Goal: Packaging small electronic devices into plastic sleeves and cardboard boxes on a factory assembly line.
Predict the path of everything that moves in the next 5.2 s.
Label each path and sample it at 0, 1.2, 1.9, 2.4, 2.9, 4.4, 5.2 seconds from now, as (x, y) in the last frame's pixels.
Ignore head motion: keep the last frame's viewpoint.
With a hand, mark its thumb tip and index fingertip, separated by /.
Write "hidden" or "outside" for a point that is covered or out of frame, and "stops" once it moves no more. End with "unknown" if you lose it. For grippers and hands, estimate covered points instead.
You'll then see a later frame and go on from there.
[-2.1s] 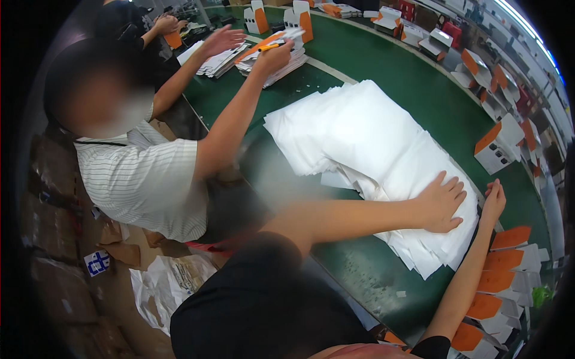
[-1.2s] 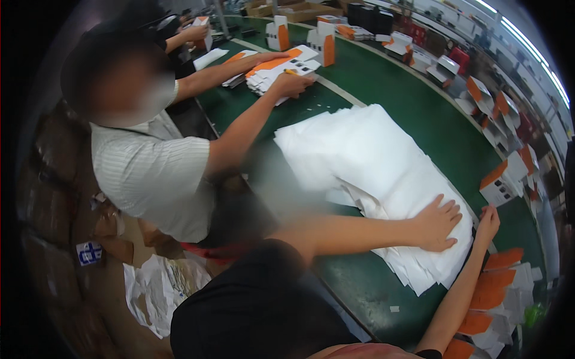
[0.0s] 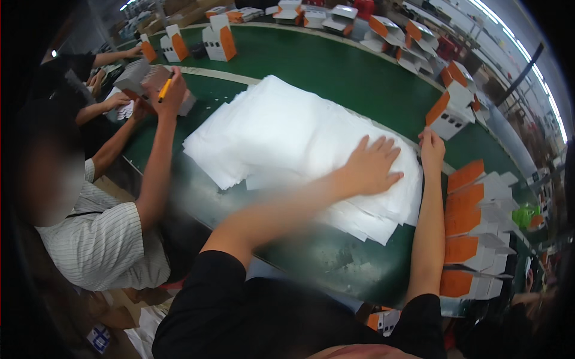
left hand: (400, 171)/(396, 143) (378, 164)/(370, 163) (380, 156)/(374, 155) (380, 156)/(372, 156) (401, 153)/(388, 153) (388, 158)/(382, 155) (376, 152)/(368, 150)

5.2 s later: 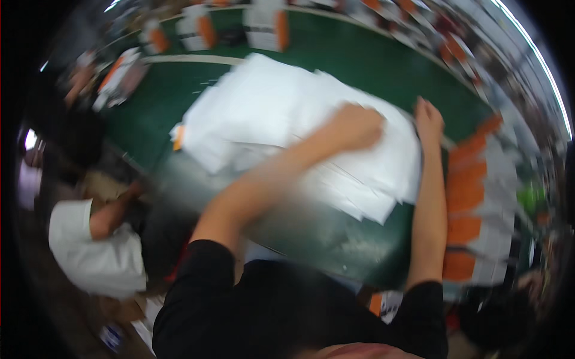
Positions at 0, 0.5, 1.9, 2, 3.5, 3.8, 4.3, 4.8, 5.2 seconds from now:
black portable speaker with strap: (232, 34) (232, 34) (232, 34) (232, 34) (295, 43) (297, 46) (468, 133) (426, 163) (415, 138)
white translucent plastic sleeve: (367, 151) (381, 162) (375, 159) (375, 159) (343, 137) (339, 142) (379, 158) (383, 161) (399, 145)
left hand: (380, 132)/(372, 129) (388, 155)/(375, 147) (387, 152)/(375, 149) (387, 152)/(374, 149) (410, 153)/(415, 138) (401, 157)/(403, 142) (391, 143)/(381, 144) (406, 146)/(397, 147) (417, 116)/(409, 120)
right hand: (423, 101)/(420, 108) (428, 104)/(422, 113) (429, 105)/(423, 116) (429, 104)/(423, 116) (279, 41)/(290, 33) (277, 47)/(287, 42) (483, 137)/(469, 132) (428, 157)/(418, 154) (446, 139)/(438, 127)

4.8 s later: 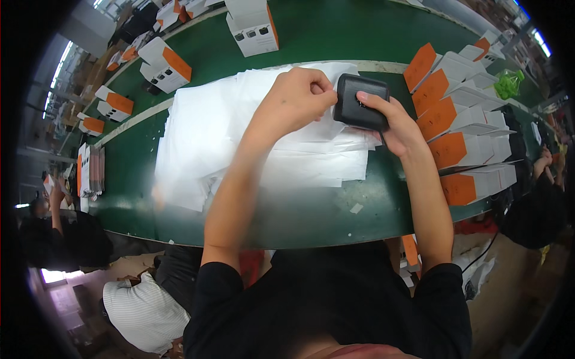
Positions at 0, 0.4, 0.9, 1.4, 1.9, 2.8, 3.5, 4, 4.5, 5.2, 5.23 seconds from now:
black portable speaker with strap: (361, 101) (332, 87) (311, 72) outside hidden hidden hidden hidden hidden hidden hidden
black portable speaker with strap: (153, 88) (153, 88) (153, 88) (153, 88) (153, 88) (153, 88) (184, 70) (365, 50) (341, 100) (337, 84) (337, 84)
white translucent plastic sleeve: (322, 121) (324, 99) (324, 75) outside (274, 18) (337, 4) stops
white translucent plastic sleeve: hidden hidden hidden (310, 117) (310, 117) (293, 122) (305, 118) (313, 108) (294, 109) (289, 108) (287, 107)
white and orange cardboard box: (253, 32) (253, 32) (253, 32) (256, 28) (274, 23) (328, 18) stops
left hand: (332, 97)/(326, 101) (323, 64)/(321, 71) (287, 38)/(295, 46) outside (250, 13)/(249, 17) (302, 102)/(296, 102) (337, 85)/(334, 84) (312, 92)/(305, 95) (311, 76)/(306, 85) (291, 61)/(294, 74) (287, 62)/(290, 75)
right hand: (361, 93)/(355, 93) (371, 65)/(359, 57) (362, 49)/(355, 57) (307, 18)/outside (285, 28)/(276, 14) outside (172, 76)/(185, 68) (390, 37)/(373, 38) (335, 93)/(344, 88) (352, 66)/(334, 68) (354, 66)/(335, 68)

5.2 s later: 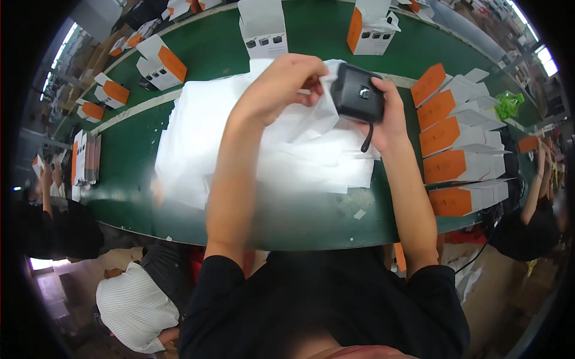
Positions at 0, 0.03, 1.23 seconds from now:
black portable speaker with strap: (359, 93) (360, 93) (360, 78)
white translucent plastic sleeve: (316, 109) (316, 109) (361, 74)
left hand: (328, 66)/(328, 78) (325, 66)/(324, 79) (362, 55)/(366, 62)
right hand: (375, 79)/(356, 79) (377, 79)/(357, 79) (396, 57)/(391, 53)

